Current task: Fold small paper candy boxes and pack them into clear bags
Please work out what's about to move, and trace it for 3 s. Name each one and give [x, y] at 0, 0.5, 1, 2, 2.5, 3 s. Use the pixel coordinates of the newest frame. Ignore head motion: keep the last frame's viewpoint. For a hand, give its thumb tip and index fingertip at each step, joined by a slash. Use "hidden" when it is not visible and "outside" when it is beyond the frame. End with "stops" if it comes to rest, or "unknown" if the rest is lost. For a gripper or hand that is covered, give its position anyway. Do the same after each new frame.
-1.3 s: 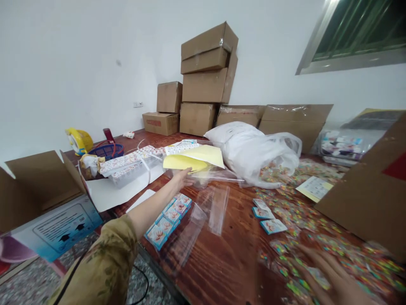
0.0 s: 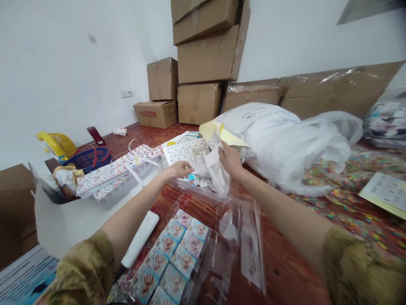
yellow-backed sticker sheets: [219, 136] [214, 138] [219, 140] [216, 146] [219, 145] [220, 140]
white dotted sticker sheet: [187, 154] [188, 154] [191, 155] [202, 151] [203, 148] [206, 147]
left hand: [196, 169]/[191, 172] [177, 150]/[165, 143] [187, 151]/[178, 148] [189, 155]/[184, 153] unknown
right hand: [220, 148]/[219, 141] [217, 159]/[214, 147] [218, 159]/[216, 149] [214, 166]/[210, 153] [216, 165]/[212, 154] [215, 161]/[213, 153]

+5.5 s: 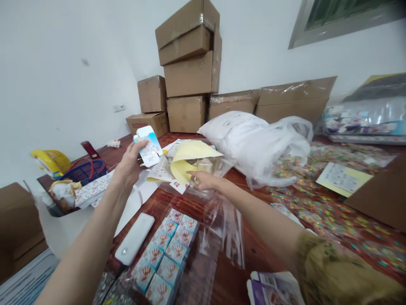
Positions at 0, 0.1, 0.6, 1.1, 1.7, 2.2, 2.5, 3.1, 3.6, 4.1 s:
stack of flat purple boxes: [274, 290] [274, 290] [274, 290] [271, 288] [284, 300] [285, 301] [282, 298] [271, 290] [283, 301] [279, 295]
stack of flat blue boxes: hidden [144, 150] outside [270, 222] [263, 233] stops
right hand: [196, 187]/[187, 174] [200, 186]/[192, 175] [316, 299]/[294, 266] outside/[283, 278] outside/[283, 274] outside/[283, 282] outside/[274, 290] outside/[278, 287] [328, 303]/[314, 299] outside/[290, 295]

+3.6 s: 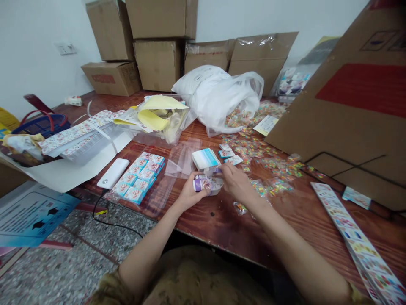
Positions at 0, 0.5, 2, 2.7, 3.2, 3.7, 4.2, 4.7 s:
stack of flat purple boxes: [206, 184] [205, 183] [207, 187] [207, 187] [208, 191] [206, 189] [211, 190] [212, 188]
left hand: [210, 191]/[203, 176] [210, 187]/[205, 173] [203, 186]/[203, 172] [200, 175]/[199, 172] [207, 182]/[205, 171] [217, 197]/[208, 185] [211, 194]/[202, 189] [213, 193]/[204, 188]
right hand: [222, 174]/[217, 175] [213, 182]/[208, 178] [209, 186]/[203, 174] [213, 183]/[204, 179] [216, 184]/[206, 178] [220, 187]/[211, 182] [221, 199]/[216, 195] [261, 172]/[257, 169]

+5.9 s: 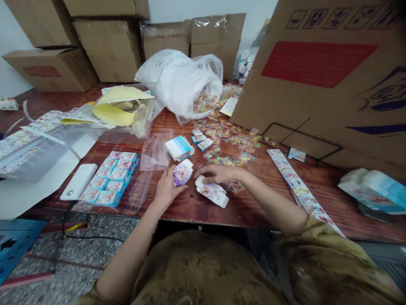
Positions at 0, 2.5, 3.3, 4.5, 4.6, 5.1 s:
stack of flat purple boxes: [183, 173] [270, 157] stops
stack of flat blue boxes: [180, 148] [180, 147] [180, 146] [188, 148] stops
thin stack of flat blue boxes: hidden hidden [181, 158] [191, 163] [191, 163] [196, 160]
left hand: [183, 185]/[177, 167] [176, 147]/[174, 141] [179, 150]/[176, 144] [182, 158]/[191, 151] [182, 159]/[191, 157] [180, 163]/[187, 164]
right hand: [204, 182]/[195, 180] [188, 155]/[184, 150] [186, 160]/[183, 156] [201, 163]/[192, 163] [201, 163]/[193, 163] [204, 165]/[197, 160]

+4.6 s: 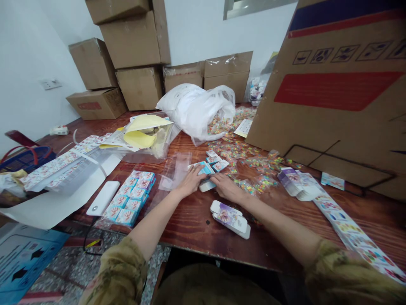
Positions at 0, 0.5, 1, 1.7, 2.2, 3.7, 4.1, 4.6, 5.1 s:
small stack of flat purple boxes: [230, 219] [230, 219] [230, 219] [230, 219] [230, 219] [230, 214] [230, 213] [231, 209] [228, 220]
stack of flat blue boxes: [204, 169] [204, 171] [204, 170] [205, 172] [187, 161] [177, 157] stops
thin stack of flat blue boxes: [207, 185] [213, 182] [213, 180] [237, 155] [247, 205] [198, 189] stops
left hand: [197, 180]/[207, 178] [195, 184]/[203, 185] [193, 184]/[204, 186] [199, 184]/[205, 185] [186, 168]/[190, 160] [202, 186]/[204, 179] [218, 212]/[214, 210] [223, 215]/[224, 203] [230, 224]/[228, 211]
right hand: [218, 186]/[209, 184] [221, 187]/[213, 182] [215, 184]/[215, 180] [235, 160]/[236, 155] [244, 209]/[248, 207] [230, 222]/[234, 206] [229, 224]/[234, 204] [221, 236]/[223, 217] [230, 213]/[236, 212]

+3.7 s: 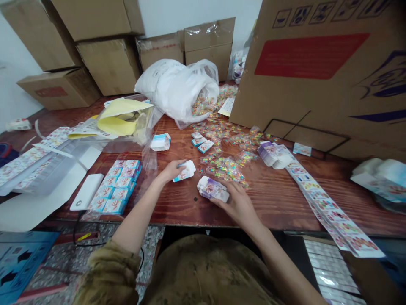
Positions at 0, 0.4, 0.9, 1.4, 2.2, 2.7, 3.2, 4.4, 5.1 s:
left hand: [187, 168]/[190, 161] [202, 189]/[199, 188] [208, 192]/[208, 181] [214, 198]/[213, 187] [227, 212]/[220, 210] [221, 197]/[220, 193] [213, 195]/[212, 189] [203, 185]/[208, 189] [209, 196]/[215, 193]
right hand: [214, 196]/[217, 182] [213, 198]/[218, 180] [207, 210]/[208, 193] [214, 188]/[220, 187] [221, 199]/[224, 197] [223, 192]/[222, 190] [223, 195]/[221, 195] [221, 201]/[213, 197] [229, 208]/[218, 200]

